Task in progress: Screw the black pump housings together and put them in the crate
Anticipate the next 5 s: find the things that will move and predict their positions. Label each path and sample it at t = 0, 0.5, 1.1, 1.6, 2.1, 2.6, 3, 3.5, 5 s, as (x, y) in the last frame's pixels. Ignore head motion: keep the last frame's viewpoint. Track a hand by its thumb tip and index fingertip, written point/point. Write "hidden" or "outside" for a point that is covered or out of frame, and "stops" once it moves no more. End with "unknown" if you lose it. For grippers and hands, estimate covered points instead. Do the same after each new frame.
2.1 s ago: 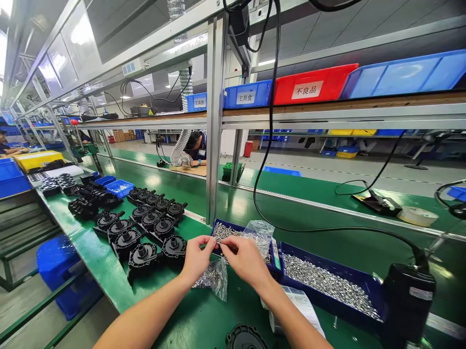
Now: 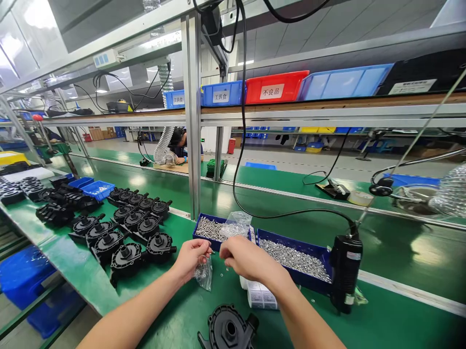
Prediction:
small silver screw: hidden hidden (206, 233) (205, 238) (215, 249) hidden hidden hidden hidden
small silver screw: hidden hidden hidden hidden hidden (214, 264) (214, 264) (208, 252) hidden
left hand: (212, 243)/(211, 247) (208, 238)/(208, 243) (204, 233)/(206, 237) (203, 232)/(204, 234) (209, 237)/(208, 237) (218, 261)/(220, 263) (209, 257)/(214, 260) (208, 239)/(206, 240) (206, 236)/(205, 237)
right hand: (231, 260)/(223, 265) (223, 244)/(205, 235) (208, 229)/(207, 234) (206, 238)/(206, 242) (222, 253)/(217, 252) (252, 301)/(244, 306) (247, 303)/(239, 307) (210, 266)/(215, 265) (225, 302)/(214, 315)

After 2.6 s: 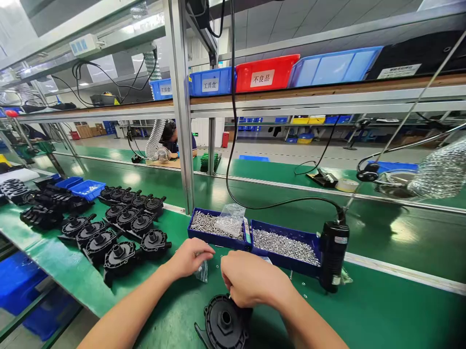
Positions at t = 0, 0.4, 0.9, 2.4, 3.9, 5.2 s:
small silver screw: (211, 258) (211, 258) (203, 246) hidden hidden hidden
small silver screw: hidden hidden hidden hidden (210, 220) (200, 232)
left hand: (212, 255)/(215, 256) (204, 251)/(209, 253) (202, 234)/(201, 234) (200, 230)/(200, 231) (199, 230)/(198, 227) (200, 230)/(199, 233)
right hand: (246, 291)/(239, 296) (241, 293)/(234, 297) (206, 259)/(210, 258) (220, 294)/(209, 307) (212, 219)/(209, 221) (203, 236)/(199, 230)

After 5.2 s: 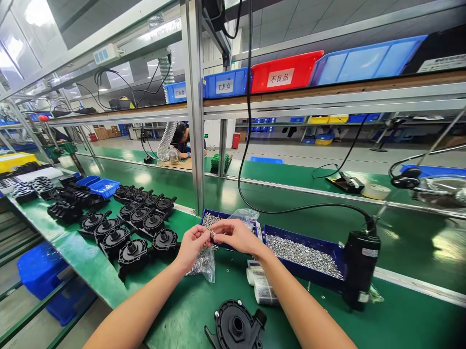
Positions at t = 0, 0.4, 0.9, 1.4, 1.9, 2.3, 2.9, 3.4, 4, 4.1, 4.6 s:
small silver screw: (212, 234) (243, 295) hidden hidden hidden hidden hidden hidden hidden hidden hidden
small silver screw: hidden hidden hidden hidden (222, 224) (220, 230) (223, 223) (219, 231) (215, 234) (214, 234) (211, 236)
left hand: (212, 232)/(210, 235) (229, 276)/(229, 279) (225, 265)/(227, 270) (220, 242)/(217, 239) (214, 235)/(212, 231) (214, 233)/(211, 230) (213, 232)/(210, 230) (214, 233)/(211, 230) (210, 229)/(207, 228) (210, 229)/(207, 228) (211, 233)/(211, 230)
right hand: (215, 238)/(210, 232) (250, 293)/(246, 302) outside unknown

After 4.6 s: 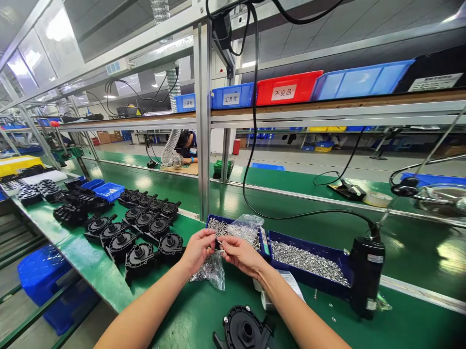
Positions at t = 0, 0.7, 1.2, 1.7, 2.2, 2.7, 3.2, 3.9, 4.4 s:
small silver screw: hidden hidden hidden hidden (225, 246) (220, 242) (219, 239) (216, 238) (214, 238)
left hand: (218, 238)/(217, 235) (212, 266)/(210, 268) (204, 266)/(207, 272) (212, 269)/(214, 272) (213, 257)/(216, 261) (219, 238)/(216, 248) (217, 236)/(216, 241) (215, 233)/(216, 239) (213, 232)/(214, 235)
right hand: (222, 243)/(218, 241) outside outside (243, 311)/(239, 320) (224, 241)/(231, 249) (226, 244)/(223, 247) (224, 238)/(221, 239) (221, 239)/(217, 242) (218, 239)/(215, 242)

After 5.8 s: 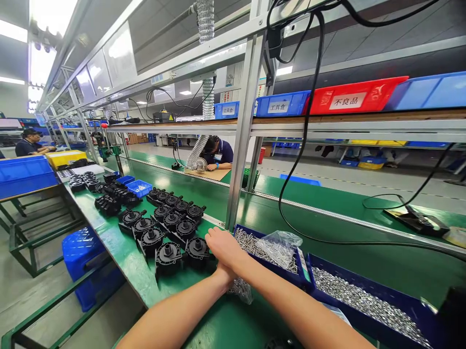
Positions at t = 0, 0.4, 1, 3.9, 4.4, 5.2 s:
small silver screw: hidden hidden hidden hidden (258, 243) (248, 247)
right hand: (204, 248)/(206, 242) (230, 245)/(230, 242) (265, 283)/(255, 276) (231, 238)/(235, 236) (260, 252)/(260, 252) (255, 248)/(248, 250)

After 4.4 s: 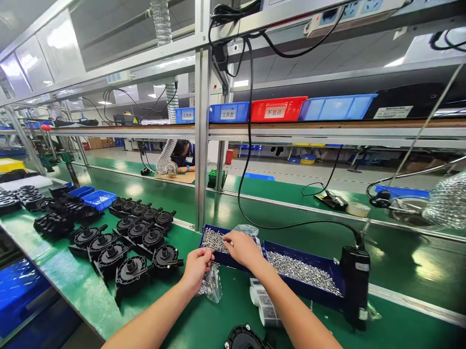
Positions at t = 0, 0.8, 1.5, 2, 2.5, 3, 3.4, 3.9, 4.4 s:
black pump housing: (165, 259) (165, 259) (165, 259) (165, 259) (166, 258) (177, 253) stops
small silver screw: (223, 240) (212, 246) (210, 242) hidden hidden hidden hidden hidden hidden
small silver screw: hidden hidden hidden hidden hidden hidden hidden (220, 240) (213, 251)
left hand: (214, 249)/(215, 253) (211, 244)/(212, 253) (210, 245)/(211, 239) (214, 251)/(212, 252) unknown
right hand: (224, 248)/(225, 249) (219, 246)/(213, 249) (215, 248)/(210, 241) (179, 241)/(175, 244) (165, 243)/(161, 246) (198, 243)/(180, 230) (210, 248)/(212, 244) (224, 242)/(221, 245) (217, 253)/(213, 257)

